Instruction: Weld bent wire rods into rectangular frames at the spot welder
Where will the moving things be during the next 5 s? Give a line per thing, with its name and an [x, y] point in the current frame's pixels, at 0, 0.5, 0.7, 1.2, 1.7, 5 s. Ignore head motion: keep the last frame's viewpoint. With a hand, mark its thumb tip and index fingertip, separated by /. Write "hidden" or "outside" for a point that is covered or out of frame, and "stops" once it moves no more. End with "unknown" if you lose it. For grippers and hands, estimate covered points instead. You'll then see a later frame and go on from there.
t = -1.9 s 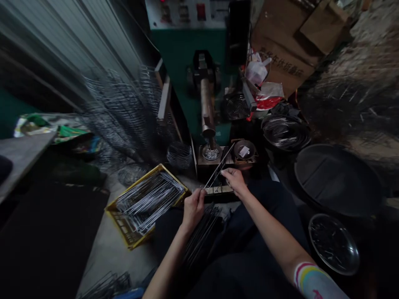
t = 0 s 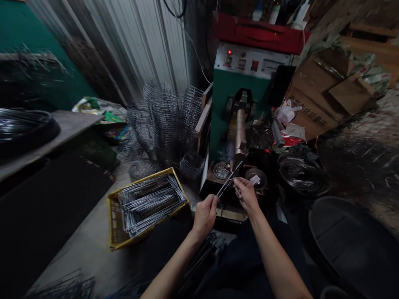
rectangular wire frame: [229, 180] [226, 181] [228, 180] [236, 172] [232, 181] hidden
short metal pin: [233, 179] [232, 177] [233, 177] [238, 172] hidden hidden
left hand: [217, 197]/[219, 204] [217, 194]/[219, 201] [218, 194]/[219, 202] [221, 184]/[222, 192] [220, 182]/[221, 189] [189, 279]/[187, 254]
right hand: [234, 179]/[234, 183] [234, 177]/[233, 179] [234, 177]/[234, 180] [239, 172]/[239, 176] [247, 190]/[249, 198] [336, 243]/[338, 240]

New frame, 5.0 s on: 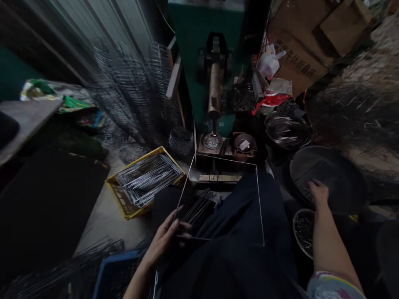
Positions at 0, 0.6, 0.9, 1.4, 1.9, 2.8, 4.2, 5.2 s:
rectangular wire frame: [221, 199] [199, 193] [214, 187] [217, 188] [217, 188] [215, 188] [224, 191] [226, 194]
straight wire crossbar rod: hidden [306, 177] [287, 162] [284, 171] [235, 184] [235, 178] [222, 183] [216, 190]
left hand: [182, 220]/[181, 207] [156, 247]/[150, 225] [172, 234]/[167, 215] [178, 226]/[171, 208] [181, 223]/[174, 206] [180, 228]/[174, 208] [193, 227]/[193, 204] [195, 224]/[194, 204]
right hand: [308, 181]/[310, 179] [297, 180]/[303, 170] [286, 185]/[289, 167] [285, 197]/[283, 176] [242, 221]/[235, 198] [240, 220]/[236, 199] [229, 223]/[222, 203] [223, 228]/[216, 205]

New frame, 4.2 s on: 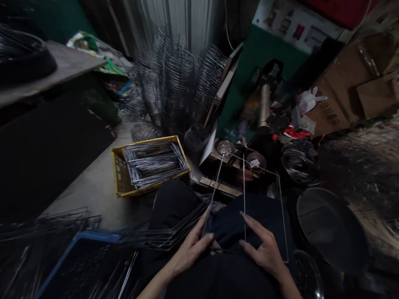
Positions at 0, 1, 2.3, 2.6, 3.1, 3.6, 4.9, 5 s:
rectangular wire frame: [247, 205] [247, 208] [242, 197] [243, 198] [246, 194] [245, 191] [242, 182] [244, 177]
straight wire crossbar rod: [244, 196] [237, 201] [242, 194] [243, 194] [244, 192] [244, 191] [242, 182] [244, 177]
left hand: [212, 233]/[209, 206] [213, 229]/[207, 207] [204, 231]/[191, 203] [205, 230]/[193, 202] [206, 226]/[195, 198] [206, 223]/[197, 196] [204, 211]/[195, 188] [207, 202]/[198, 181]
right hand: [243, 241]/[243, 216] [236, 244]/[235, 216] [239, 249]/[237, 218] [241, 248]/[238, 218] [241, 244]/[239, 215] [240, 238]/[239, 213] [242, 228]/[238, 205] [242, 219]/[239, 197]

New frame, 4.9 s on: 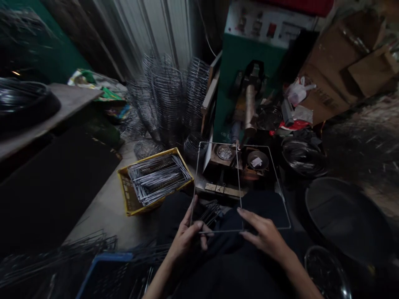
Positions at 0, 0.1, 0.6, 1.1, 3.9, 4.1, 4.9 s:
rectangular wire frame: [239, 187] [240, 181] [232, 135] [231, 129] hidden [242, 182] [247, 176]
straight wire crossbar rod: [239, 187] [240, 181] [233, 134] [232, 128] hidden hidden hidden
left hand: [203, 222]/[194, 200] [205, 213]/[196, 192] [213, 159]/[201, 146] [214, 152]/[202, 141] unknown
right hand: [245, 233]/[237, 211] [244, 224]/[238, 203] [244, 157]/[244, 151] [245, 149]/[246, 149] [326, 267]/[327, 263] [325, 268]/[326, 265] [295, 226]/[294, 230]

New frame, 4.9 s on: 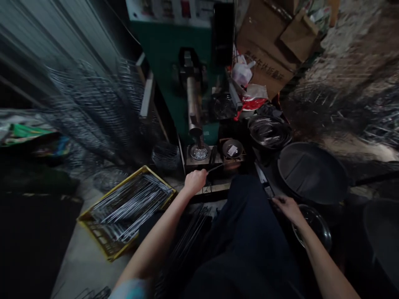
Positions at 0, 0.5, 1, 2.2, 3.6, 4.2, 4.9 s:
rectangular wire frame: [218, 170] [203, 165] [196, 160] [194, 158] [192, 157] [195, 152] [199, 146]
short metal pin: [271, 199] [208, 169] [199, 162] [199, 153] [199, 152] [199, 152] [203, 147]
left hand: [207, 173]/[205, 176] [185, 185]/[187, 190] [179, 185]/[184, 187] [183, 179]/[188, 181] [182, 176]/[187, 180] [182, 176]/[186, 179] [186, 166]/[190, 171]
right hand: [272, 198]/[273, 201] [210, 167]/[211, 171] [199, 161]/[202, 165] [200, 155]/[203, 159] [199, 153]/[202, 157] [200, 153]/[203, 157] [203, 147]/[205, 150]

